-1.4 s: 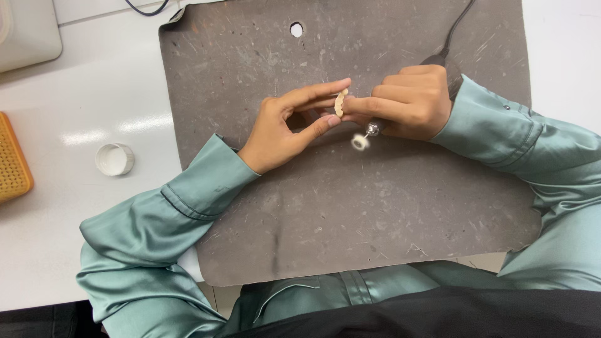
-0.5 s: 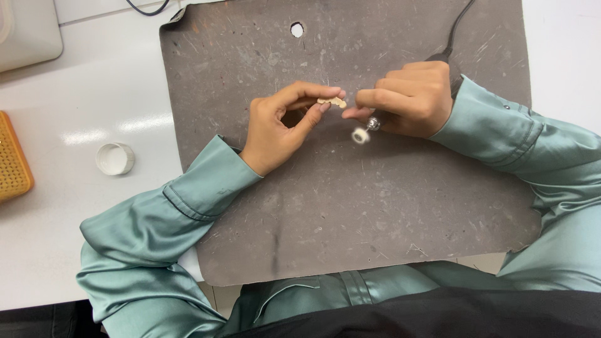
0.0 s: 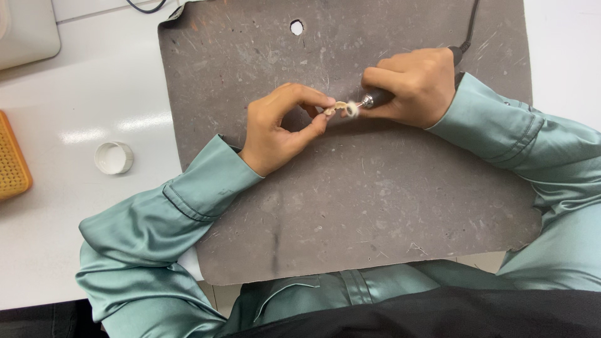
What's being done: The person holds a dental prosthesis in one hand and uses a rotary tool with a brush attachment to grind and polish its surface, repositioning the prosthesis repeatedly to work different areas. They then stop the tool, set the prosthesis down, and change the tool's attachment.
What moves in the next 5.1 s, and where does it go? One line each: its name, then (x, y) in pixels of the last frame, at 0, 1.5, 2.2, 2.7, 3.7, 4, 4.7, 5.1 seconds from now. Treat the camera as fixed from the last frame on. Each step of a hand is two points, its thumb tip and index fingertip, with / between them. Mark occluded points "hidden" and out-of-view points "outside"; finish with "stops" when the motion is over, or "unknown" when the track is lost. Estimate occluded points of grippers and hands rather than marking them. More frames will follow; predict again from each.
ivory dental bridge prosthesis: (337, 107) (336, 111) (335, 108) (336, 113) (335, 119) (335, 119) (333, 114) (333, 108)
black corded rotary tool with white brush: (404, 82) (405, 79) (404, 81) (403, 82) (401, 86) (401, 87) (400, 88) (402, 103)
left hand: (326, 116)/(327, 101) (326, 116)/(321, 106) (329, 115)/(317, 107) (330, 120)/(331, 104) (332, 125)/(330, 113) (332, 125)/(330, 113) (331, 120)/(327, 107) (329, 111)/(324, 103)
right hand: (350, 113)/(376, 88) (353, 110)/(379, 85) (354, 105)/(378, 88) (349, 111)/(377, 88) (348, 115)/(377, 93) (348, 116)/(376, 93) (348, 121)/(374, 96) (351, 129)/(360, 109)

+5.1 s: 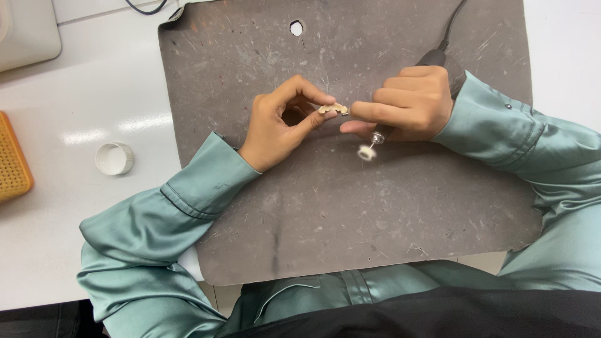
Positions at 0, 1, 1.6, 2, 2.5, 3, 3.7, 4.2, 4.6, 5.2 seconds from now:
ivory dental bridge prosthesis: (333, 108) (331, 114) (335, 114) (335, 121) (336, 125) (336, 114) (336, 108) (338, 106) (340, 116) (340, 119)
black corded rotary tool with white brush: (402, 103) (404, 107) (404, 101) (404, 100) (403, 101) (403, 102) (404, 96) (405, 89) stops
left hand: (329, 112)/(324, 103) (329, 116)/(329, 109) (333, 122)/(326, 111) (333, 124)/(332, 113) (336, 128)/(335, 114) (334, 126)/(325, 113) (330, 118)/(332, 105) (327, 113)/(328, 106) (335, 125)/(332, 116) (338, 130)/(331, 120)
right hand: (351, 130)/(360, 110) (362, 116)/(346, 118) (355, 122)/(355, 110) (356, 116)/(352, 107) (355, 120)/(350, 110) (352, 124)/(349, 105) (352, 115)/(354, 98) (348, 116)/(364, 94) (354, 125)/(376, 93) (352, 125)/(375, 96)

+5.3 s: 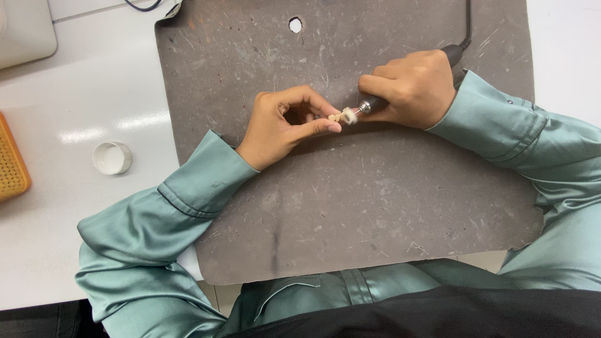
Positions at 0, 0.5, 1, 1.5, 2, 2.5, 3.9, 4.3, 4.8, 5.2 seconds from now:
left hand: (336, 127)/(331, 119) (334, 124)/(330, 116) (332, 111)/(333, 102) (333, 120)/(327, 110) (336, 125)/(328, 112) (338, 134)/(329, 120) (334, 117)/(327, 108) (334, 121)/(327, 112) (335, 125)/(326, 114) (336, 126)/(327, 115)

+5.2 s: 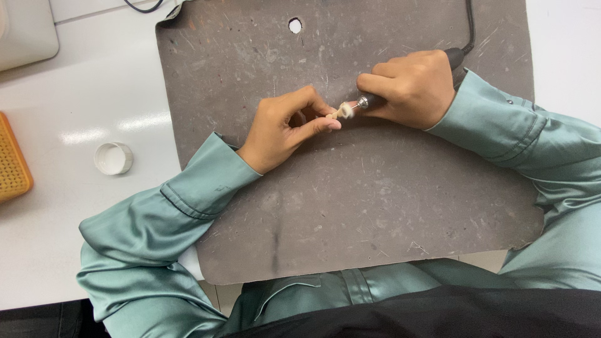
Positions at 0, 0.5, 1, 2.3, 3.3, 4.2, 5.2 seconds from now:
left hand: (336, 126)/(327, 115) (334, 122)/(323, 114) (333, 116)/(328, 110) (337, 126)/(326, 117) (338, 128)/(326, 118) (334, 113)/(331, 102) (336, 120)/(331, 110)
right hand: (349, 123)/(376, 93) (349, 117)/(378, 92) (351, 118)/(375, 91) (347, 117)/(375, 95) (347, 114)/(373, 95) (351, 106)/(379, 83) (349, 117)/(378, 87)

